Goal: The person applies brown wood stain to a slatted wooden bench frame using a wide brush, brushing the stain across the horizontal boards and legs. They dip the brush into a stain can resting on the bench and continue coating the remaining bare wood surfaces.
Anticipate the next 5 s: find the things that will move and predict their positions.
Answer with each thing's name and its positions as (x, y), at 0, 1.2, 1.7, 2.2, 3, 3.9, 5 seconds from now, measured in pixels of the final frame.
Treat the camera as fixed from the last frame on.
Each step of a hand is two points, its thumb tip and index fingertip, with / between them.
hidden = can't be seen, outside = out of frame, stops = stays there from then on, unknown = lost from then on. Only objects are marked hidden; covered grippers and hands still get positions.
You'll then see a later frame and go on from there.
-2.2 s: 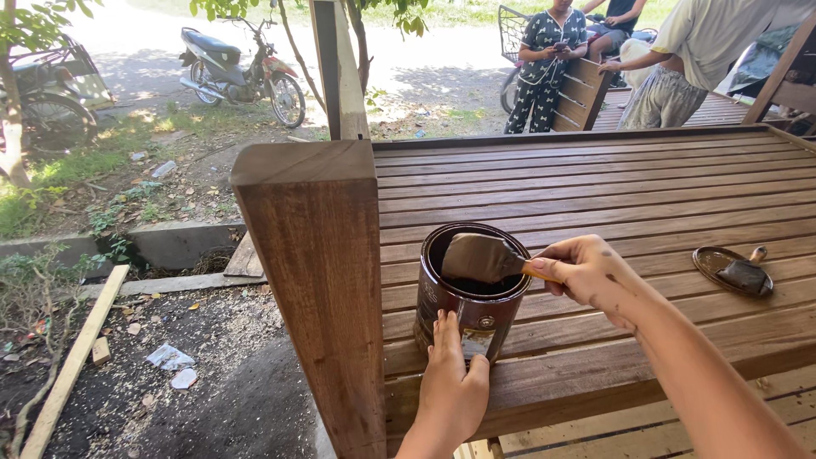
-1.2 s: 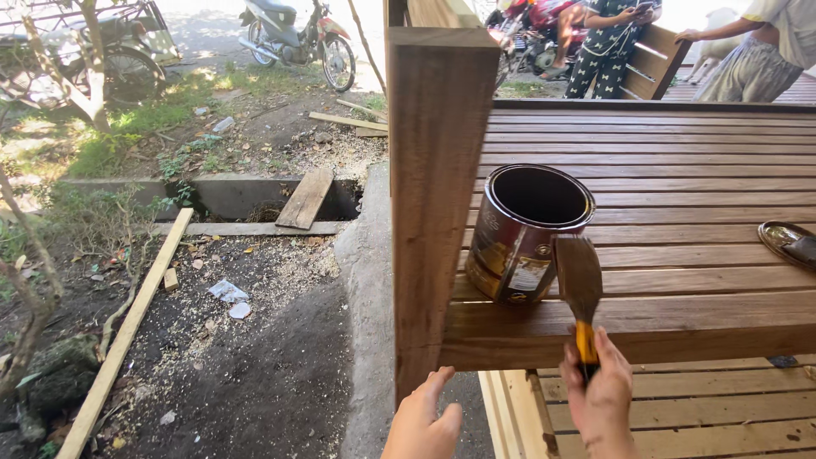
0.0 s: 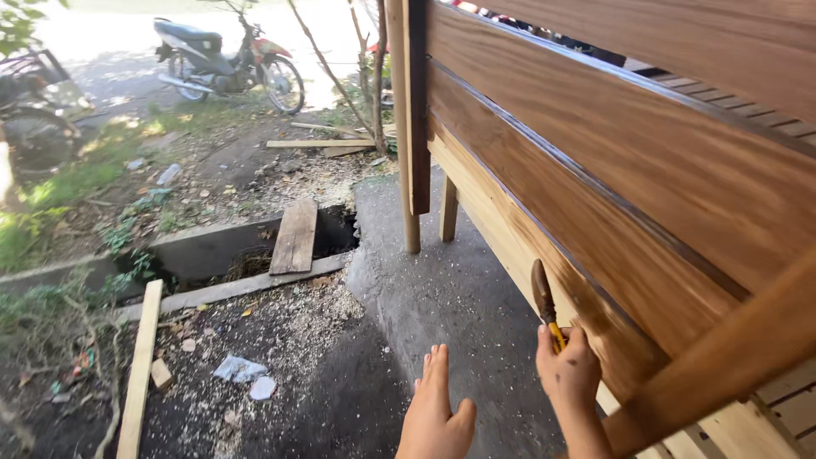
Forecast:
wide paintbrush with yellow and black handle: (547, 311) (554, 313) (470, 218) (475, 252) (450, 227) (431, 200) (456, 234)
left hand: (459, 403)/(433, 349) (448, 315)/(453, 282) (434, 268)/(431, 237) (436, 249)/(435, 225) (409, 230)/(415, 209) (400, 220)/(407, 200) (401, 221)/(409, 202)
right hand: (544, 331)/(559, 338) (560, 328)/(545, 337) (472, 232)/(466, 246) (478, 265)/(472, 279) (446, 233)/(440, 248) (427, 208)/(417, 217) (448, 242)/(439, 253)

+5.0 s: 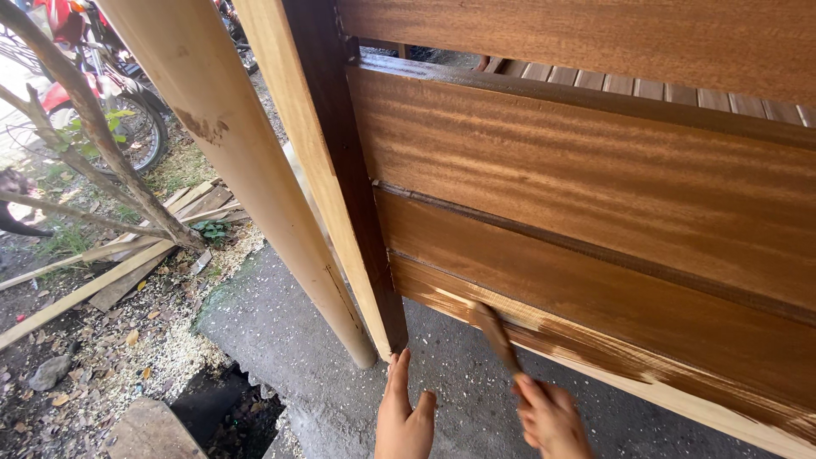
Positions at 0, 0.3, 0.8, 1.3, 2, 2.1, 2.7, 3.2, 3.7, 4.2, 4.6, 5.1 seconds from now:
wide paintbrush with yellow and black handle: (505, 351) (462, 324) (440, 313) (626, 405) (530, 346) (582, 373) (646, 406) (507, 323) (651, 397) (456, 315) (632, 413) (447, 329)
left hand: (428, 394)/(403, 351) (442, 387)/(418, 343) (435, 392)/(411, 347) (455, 378)/(431, 335) (446, 379)/(423, 334) (458, 378)/(434, 333) (491, 404)/(465, 353) (463, 399)/(438, 345) (469, 373)/(448, 322) (439, 363)/(423, 316) (450, 367)/(435, 320) (422, 378)/(410, 330)
right hand: (513, 373)/(506, 392) (480, 349)/(477, 369) (457, 334)/(458, 354) (645, 430)/(626, 441) (551, 365)/(535, 384) (608, 394)/(583, 412) (688, 447)/(689, 428) (532, 346)/(544, 343) (670, 426)/(669, 415) (477, 341)/(487, 348) (639, 441)/(644, 439) (464, 354)/(479, 351)

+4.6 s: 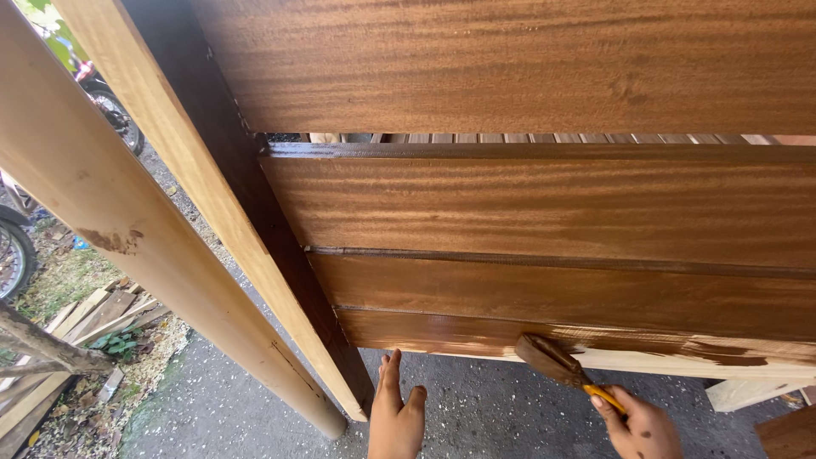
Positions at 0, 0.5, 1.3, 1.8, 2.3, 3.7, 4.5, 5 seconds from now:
wide paintbrush with yellow and black handle: (573, 375) (406, 357) (429, 366) (496, 367) (447, 346) outside outside (749, 418)
left hand: (418, 389)/(393, 352) (396, 410)/(372, 369) (388, 405)/(364, 367) (399, 402)/(376, 364) (371, 398)/(346, 365) (517, 422)/(499, 371) (559, 430)/(559, 375) (596, 446)/(593, 385)
right hand: (584, 396)/(587, 393) (427, 375)/(439, 368) (451, 381)/(456, 375) (516, 389)/(520, 385) (458, 369)/(466, 372) outside (811, 444)/(796, 441) (730, 447)/(714, 450)

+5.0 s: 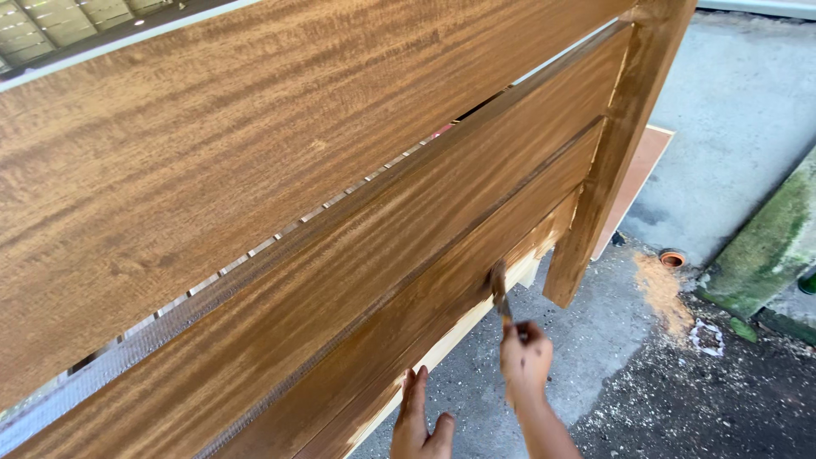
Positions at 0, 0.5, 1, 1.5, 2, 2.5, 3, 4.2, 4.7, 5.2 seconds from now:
wide paintbrush with yellow and black handle: (501, 302) (495, 316) (423, 406) (400, 429) (408, 424) outside outside (408, 438) (408, 433) (426, 409)
left hand: (445, 415)/(415, 368) (412, 442)/(388, 392) outside/(359, 423) outside/(360, 440) outside/(360, 434) outside/(357, 430) outside/(352, 457) outside outside/(358, 452) outside/(363, 437)
right hand: (506, 330)/(502, 339) (497, 344)/(491, 354) (428, 437)/(427, 447) outside (412, 455)/outside (402, 452)/outside outside outside (411, 454)/outside (432, 430)/(428, 442)

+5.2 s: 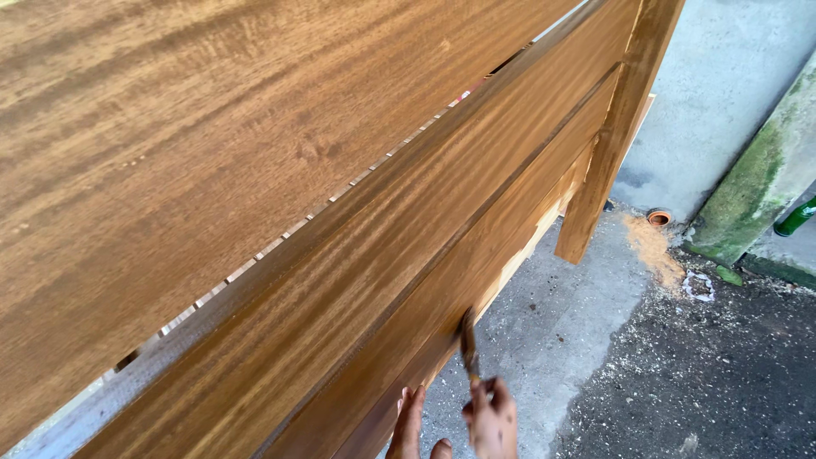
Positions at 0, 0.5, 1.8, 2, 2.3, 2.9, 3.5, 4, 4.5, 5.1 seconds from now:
wide paintbrush with yellow and black handle: (471, 357) (511, 297) (541, 230) (534, 240) (533, 244) (557, 262) (510, 286) (495, 360) (512, 277) (505, 296)
left hand: (439, 441)/(417, 387) (466, 401)/(432, 359) (495, 330)/(449, 305) (502, 331)/(457, 300) (516, 335)/(471, 299) (514, 348)/(472, 317) (483, 377)/(442, 341) (467, 390)/(432, 354) (460, 402)/(421, 364) (476, 378)/(437, 344)
right hand: (480, 375)/(477, 387) (515, 313)/(513, 327) (543, 250)/(542, 257) (536, 254)/(536, 264) (539, 265)/(538, 275) (565, 280)/(554, 291) (501, 302)/(493, 308) (497, 349)/(485, 368) (520, 286)/(512, 302) (514, 303)/(506, 322)

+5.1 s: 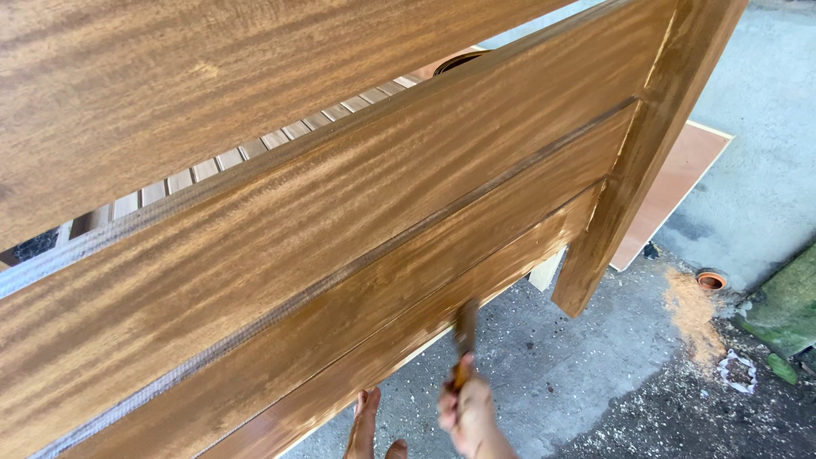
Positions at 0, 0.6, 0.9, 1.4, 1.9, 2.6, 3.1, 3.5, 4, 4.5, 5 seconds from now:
wide paintbrush with yellow and black handle: (464, 348) (408, 379) (495, 301) (450, 349) (474, 333) (390, 401) (406, 383) (361, 414) (426, 342) outside (315, 424)
left hand: (400, 433)/(371, 382) (385, 436)/(349, 374) (364, 424)/(327, 381) (368, 445)/(342, 397) (365, 449)/(337, 402) (344, 449)/(317, 411) outside/(311, 423) outside/(299, 425) outside/(265, 449) outside outside
right hand: (472, 358)/(455, 378) (430, 380)/(407, 402) (496, 315)/(473, 332) (456, 364)/(433, 382) (482, 345)/(460, 364) (416, 394)/(394, 416) (417, 391)/(393, 416) (376, 411)/(353, 436) (428, 352)/(405, 375) (327, 452)/outside (333, 434)/(352, 411)

